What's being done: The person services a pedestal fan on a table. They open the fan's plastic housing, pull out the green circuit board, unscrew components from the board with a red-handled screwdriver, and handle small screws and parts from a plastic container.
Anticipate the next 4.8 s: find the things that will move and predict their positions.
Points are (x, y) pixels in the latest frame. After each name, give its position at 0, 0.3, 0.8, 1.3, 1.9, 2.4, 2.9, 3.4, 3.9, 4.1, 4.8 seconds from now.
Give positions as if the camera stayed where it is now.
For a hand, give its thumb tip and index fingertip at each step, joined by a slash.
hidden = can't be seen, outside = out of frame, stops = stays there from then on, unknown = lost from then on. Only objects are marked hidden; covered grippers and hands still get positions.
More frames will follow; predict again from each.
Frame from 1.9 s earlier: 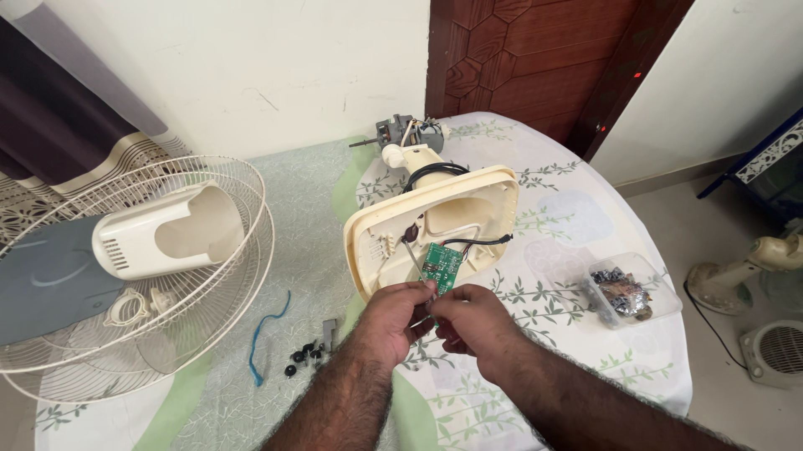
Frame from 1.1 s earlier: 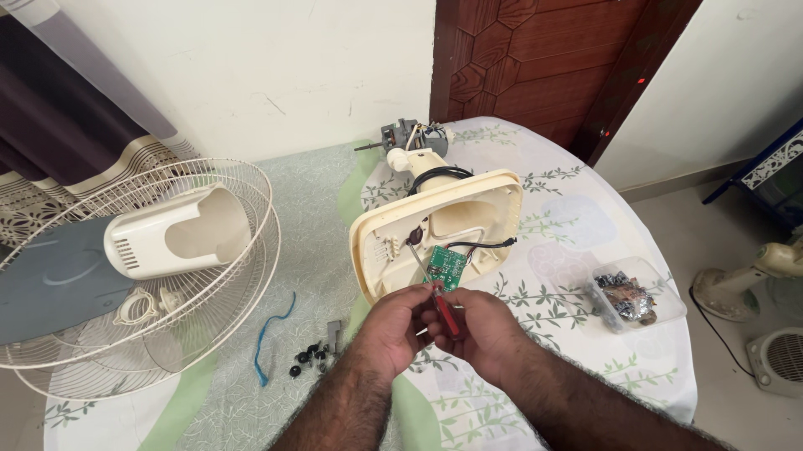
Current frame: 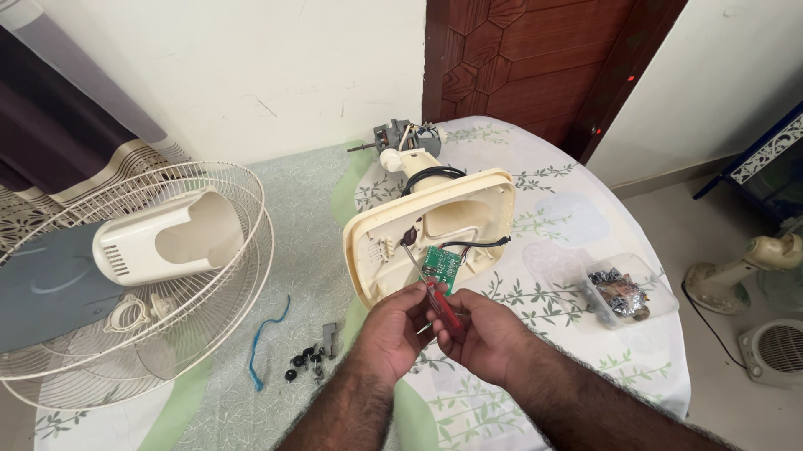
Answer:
red-handled screwdriver: (433, 292) (431, 292) (433, 293) (432, 297) (432, 291) (432, 292) (433, 293) (431, 291) (423, 284) (421, 280) (421, 276)
left hand: (420, 286)/(435, 282) (426, 286)/(426, 284) (419, 277)/(433, 281) (424, 290)/(428, 286) (412, 286)/(432, 278) (422, 287)/(429, 285) (430, 285)/(426, 290) (424, 282)/(431, 284) (390, 286)/(394, 296) (374, 288)/(368, 298) (367, 266)/(353, 264)
right hand: (447, 297)/(437, 304) (431, 310)/(448, 313) (449, 299)/(443, 312) (443, 301)/(445, 315) (451, 299)/(434, 309) (442, 302)/(443, 317) (437, 312)/(440, 324) (439, 308)/(436, 322) (430, 296)/(427, 313) (424, 291)/(426, 307) (424, 281)/(425, 306)

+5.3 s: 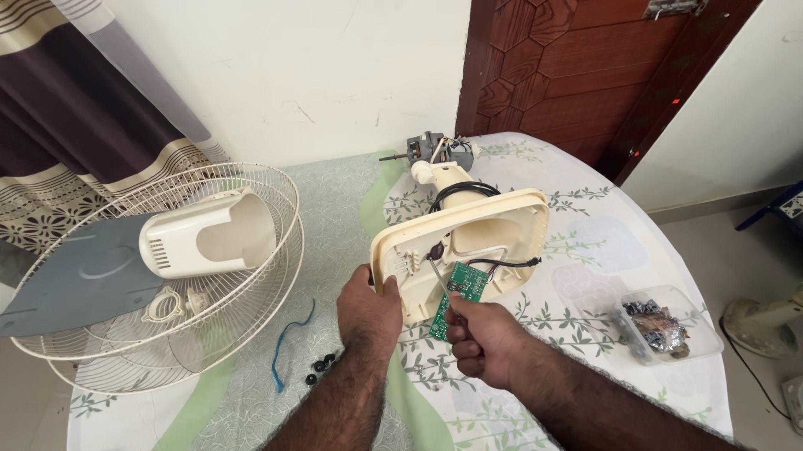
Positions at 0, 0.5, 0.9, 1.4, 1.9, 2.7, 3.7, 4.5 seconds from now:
red-handled screwdriver: (448, 294) (461, 331) (468, 375) (478, 389) (491, 399) (454, 363) (432, 355) (441, 359)
left hand: (393, 280)/(379, 274) (394, 317)/(371, 304) (395, 371)/(394, 367) (411, 396)/(409, 389) (447, 395)/(437, 391) (405, 309)/(402, 298) (386, 293)/(395, 290) (400, 307)/(407, 304)
right hand: (453, 294)/(454, 319) (461, 324)/(451, 342) (462, 367)/(457, 373) (473, 384)/(464, 389) (483, 394)/(476, 401) (447, 369)/(443, 375) (430, 372)/(435, 382) (441, 374)/(447, 388)

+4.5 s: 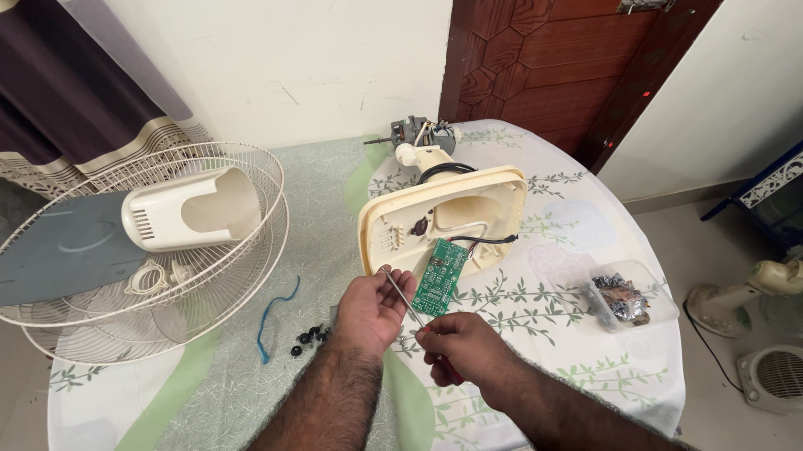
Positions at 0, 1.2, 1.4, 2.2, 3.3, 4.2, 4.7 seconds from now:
red-handled screwdriver: (419, 322) (429, 318) (441, 310) (445, 256) (445, 249) (448, 252) (452, 254)
green circuit board: (439, 278) (439, 278) (439, 278) (439, 278) (439, 278) (442, 257) (444, 253)
left hand: (381, 276)/(388, 275) (390, 262)/(399, 265) (392, 267)/(397, 271) (426, 274)/(433, 266) (428, 259)/(435, 259) (439, 268)/(446, 269) (450, 256)/(460, 265)
right hand: (418, 335)/(424, 349) (434, 327)/(420, 333) (443, 315)/(430, 321) (449, 269)/(443, 274) (447, 260)/(440, 265) (455, 257)/(451, 264) (467, 257)/(454, 257)

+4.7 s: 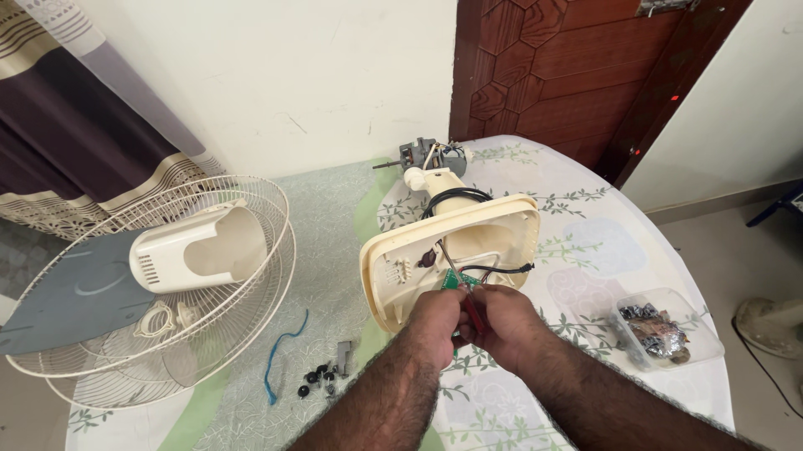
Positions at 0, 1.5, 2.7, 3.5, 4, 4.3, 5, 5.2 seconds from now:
right hand: (479, 291)/(465, 291) (485, 298)/(469, 318) (495, 309)/(475, 316) (493, 313)/(487, 314) (493, 311)/(473, 316) (474, 325)/(490, 312) (491, 311)/(477, 314) (493, 311)/(477, 319)

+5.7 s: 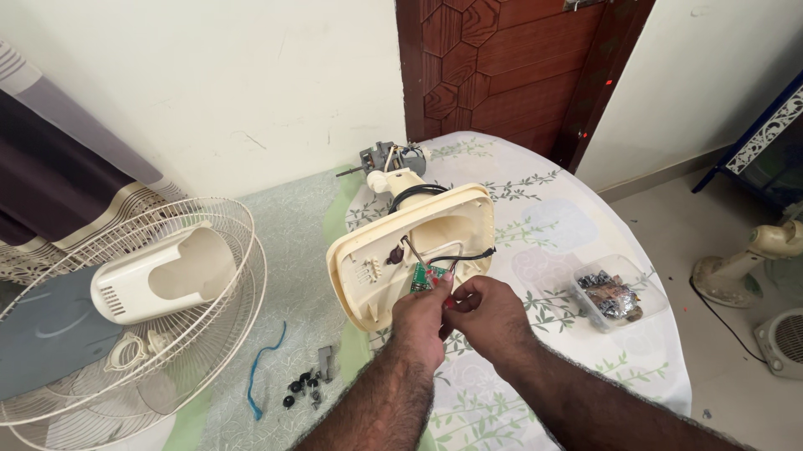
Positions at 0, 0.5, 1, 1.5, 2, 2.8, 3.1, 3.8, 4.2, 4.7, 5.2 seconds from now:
green circuit board: (425, 278) (425, 279) (426, 276) (425, 279) (424, 279) (423, 274) (421, 274) (417, 294) stops
left hand: (446, 275)/(442, 292) (436, 283)/(446, 291) (442, 274)/(444, 286) (441, 289)/(445, 299) (440, 284)/(446, 298) (432, 286)/(444, 288) (434, 282)/(444, 293) (352, 302)/(320, 320) (355, 270)/(341, 274) (351, 284)/(349, 277) (349, 284)/(348, 278)
right hand: (443, 314)/(456, 307) (459, 292)/(450, 304) (444, 299)/(447, 309) (438, 310)/(440, 305) (439, 306)/(440, 301) (433, 299)/(442, 292) (434, 299)/(436, 298) (431, 296)/(432, 301) (425, 280)/(427, 297) (426, 274)/(427, 300) (428, 275)/(428, 295)

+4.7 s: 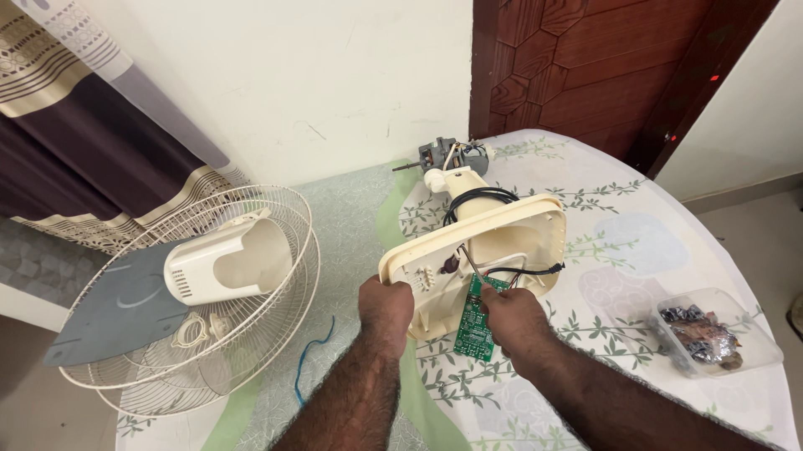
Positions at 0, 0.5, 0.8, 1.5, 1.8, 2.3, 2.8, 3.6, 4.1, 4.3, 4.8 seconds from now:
red-handled screwdriver: (481, 281) (481, 281) (478, 278) (480, 281) (480, 287) (470, 306) (466, 311) stops
right hand: (484, 287)/(483, 315) (486, 288)/(484, 311) (483, 286)/(481, 311) (486, 282)/(489, 303) (486, 293)/(481, 316) (479, 317)/(477, 343) (473, 322)/(470, 349) (469, 326)/(468, 351) (460, 332)/(457, 358) (463, 326)/(460, 353) (467, 318)/(471, 344)

